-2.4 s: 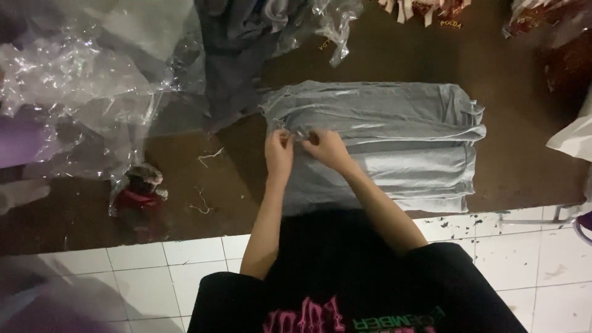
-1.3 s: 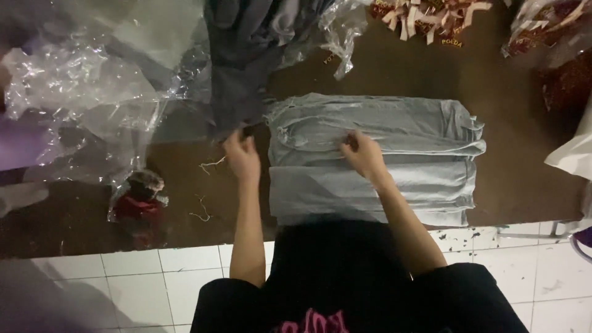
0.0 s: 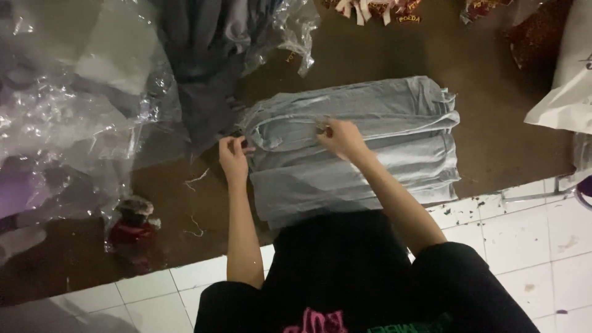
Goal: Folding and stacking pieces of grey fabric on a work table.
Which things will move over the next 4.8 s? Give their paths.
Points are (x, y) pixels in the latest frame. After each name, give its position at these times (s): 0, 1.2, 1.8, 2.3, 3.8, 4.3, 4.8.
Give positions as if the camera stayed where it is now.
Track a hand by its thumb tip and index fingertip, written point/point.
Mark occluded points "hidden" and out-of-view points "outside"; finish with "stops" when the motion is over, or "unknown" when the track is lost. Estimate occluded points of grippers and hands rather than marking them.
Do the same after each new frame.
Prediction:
grey fabric piece: (352, 137) (351, 138) (351, 141) (348, 135) (350, 186) (349, 181) (352, 185)
small thread snips: (324, 131) (263, 142) (452, 113) (465, 96) (436, 162) (406, 156) (458, 170)
left hand: (237, 138)/(239, 139) (237, 148)/(242, 152) (258, 133)/(248, 133) (231, 136)/(228, 132) (275, 210)/(260, 189) (275, 188)/(275, 190) (261, 211)/(262, 212)
right hand: (318, 136)/(324, 131) (260, 148)/(264, 148) (434, 117)/(449, 111) (454, 101)/(462, 91) (427, 157)/(436, 145) (396, 162)/(406, 155) (446, 168)/(453, 175)

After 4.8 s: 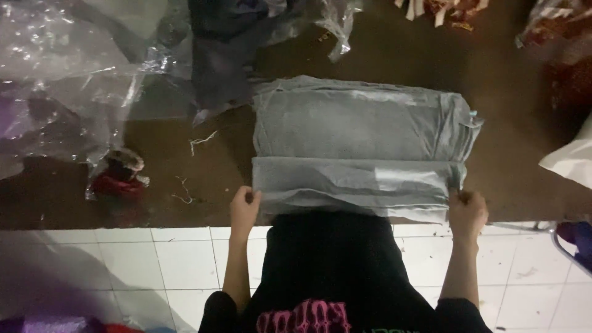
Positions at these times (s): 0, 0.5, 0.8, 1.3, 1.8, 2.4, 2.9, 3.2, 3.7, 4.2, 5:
small thread snips: (463, 196) (475, 184) (464, 156) (483, 109) (475, 114) (424, 94) (267, 105) (268, 107) (285, 103) (273, 125) (282, 110)
left hand: (259, 193)/(259, 195) (261, 184)/(246, 163) (267, 158)/(261, 147) (251, 94)/(249, 92) (227, 83)/(228, 92) (250, 86)/(251, 86) (246, 89)/(249, 91) (246, 88)/(248, 88) (250, 99)/(250, 98) (250, 113)/(250, 113) (243, 106)/(246, 108)
right hand: (452, 191)/(457, 199) (472, 181)/(475, 177) (462, 155)/(464, 158) (478, 102)/(481, 107) (467, 102)/(469, 112) (412, 99)/(426, 88) (267, 113)/(272, 107) (268, 114)/(272, 111) (276, 105)/(280, 105) (272, 134)/(281, 132) (277, 117)/(280, 101)

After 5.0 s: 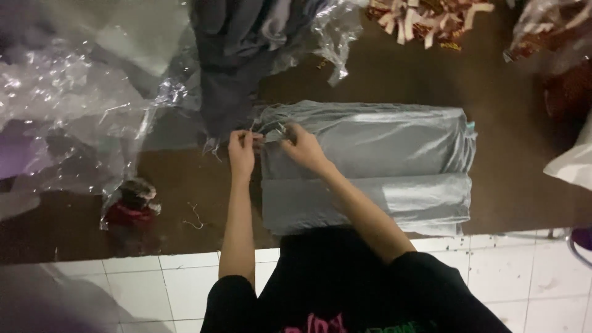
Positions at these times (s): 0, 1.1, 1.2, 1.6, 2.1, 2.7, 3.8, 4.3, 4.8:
grey fabric piece: (367, 145) (365, 148) (366, 147) (364, 149) (364, 145) (361, 147) (363, 196) (362, 202) (362, 202)
small thread snips: (288, 134) (296, 151) (296, 150) (380, 130) (468, 118) (474, 113) (470, 180) (489, 137) (502, 112)
left hand: (250, 133)/(254, 134) (239, 129)/(244, 135) (229, 128)/(238, 134) (258, 147)/(260, 125) (268, 130)/(253, 121) (270, 133)/(253, 123) (285, 184)/(280, 171) (287, 122)/(281, 111) (267, 98)/(261, 104)
right hand: (283, 142)/(286, 126) (294, 158)/(299, 155) (295, 157)/(298, 153) (376, 132)/(377, 125) (460, 122)/(461, 119) (463, 118)/(465, 122) (463, 173)/(466, 175) (479, 133)/(479, 130) (492, 112)/(502, 122)

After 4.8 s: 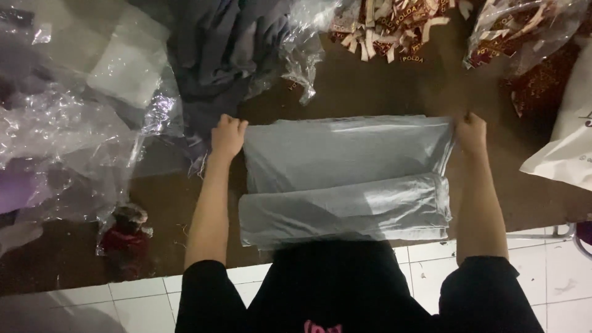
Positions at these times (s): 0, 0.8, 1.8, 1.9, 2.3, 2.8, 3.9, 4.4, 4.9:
grey fabric piece: (347, 153) (347, 153) (344, 155) (344, 154) (340, 152) (340, 159) (342, 163) stops
small thread snips: (467, 117) (283, 143) (270, 145) (266, 143) (269, 133) (286, 166) (287, 180) stops
left hand: (244, 122)/(240, 127) (249, 127)/(252, 128) (242, 127)/(243, 128) (243, 128)/(244, 130) (242, 125)/(243, 122) (254, 149)/(259, 147) (250, 164)/(257, 167) (253, 170)/(260, 174) (248, 176)/(256, 178)
right hand: (458, 118)/(468, 126) (281, 150)/(285, 141) (268, 149)/(273, 150) (261, 147)/(271, 147) (266, 138)/(274, 136) (289, 170)/(285, 165) (284, 187)/(290, 181) stops

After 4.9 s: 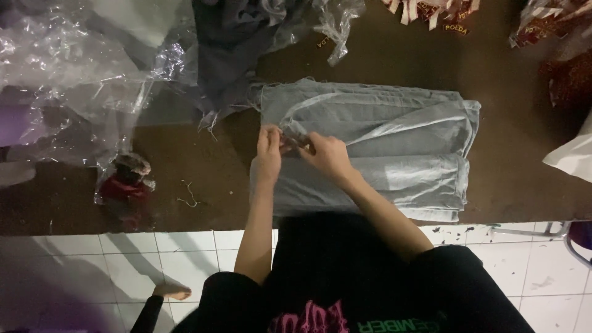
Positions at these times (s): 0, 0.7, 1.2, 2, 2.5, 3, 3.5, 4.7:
grey fabric piece: (370, 132) (370, 132) (369, 134) (361, 132) (360, 136) (369, 124) (362, 185) (360, 180)
small thread snips: (305, 143) (311, 136) (311, 136) (479, 109) (495, 104) (539, 108) (496, 202) (480, 104)
left hand: (272, 132)/(279, 136) (252, 134)/(257, 137) (233, 130)/(227, 125) (271, 102)/(267, 97) (258, 97)/(259, 98) (248, 93)/(251, 96) (257, 186)/(248, 179) (255, 94)/(248, 93)
right hand: (303, 151)/(306, 145) (306, 140)/(308, 137) (305, 139)/(306, 136) (468, 109)/(478, 106) (480, 111)/(487, 103) (521, 108)/(516, 121) (486, 200)/(487, 201) (476, 101)/(475, 102)

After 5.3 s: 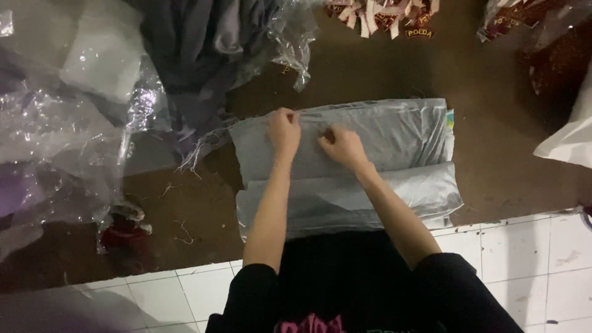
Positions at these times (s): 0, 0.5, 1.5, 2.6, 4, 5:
small thread snips: (327, 135) (308, 131) (320, 135) (334, 133) (323, 152) (306, 153)
left hand: (297, 116)/(293, 115) (292, 115)/(291, 116) (300, 113)/(299, 115) (281, 129)/(281, 129) (292, 150)/(291, 146) (290, 150)/(290, 147)
right hand: (321, 141)/(327, 135) (306, 137)/(309, 133) (315, 142)/(321, 137) (335, 130)/(336, 132) (320, 161)/(328, 153) (303, 159)/(306, 158)

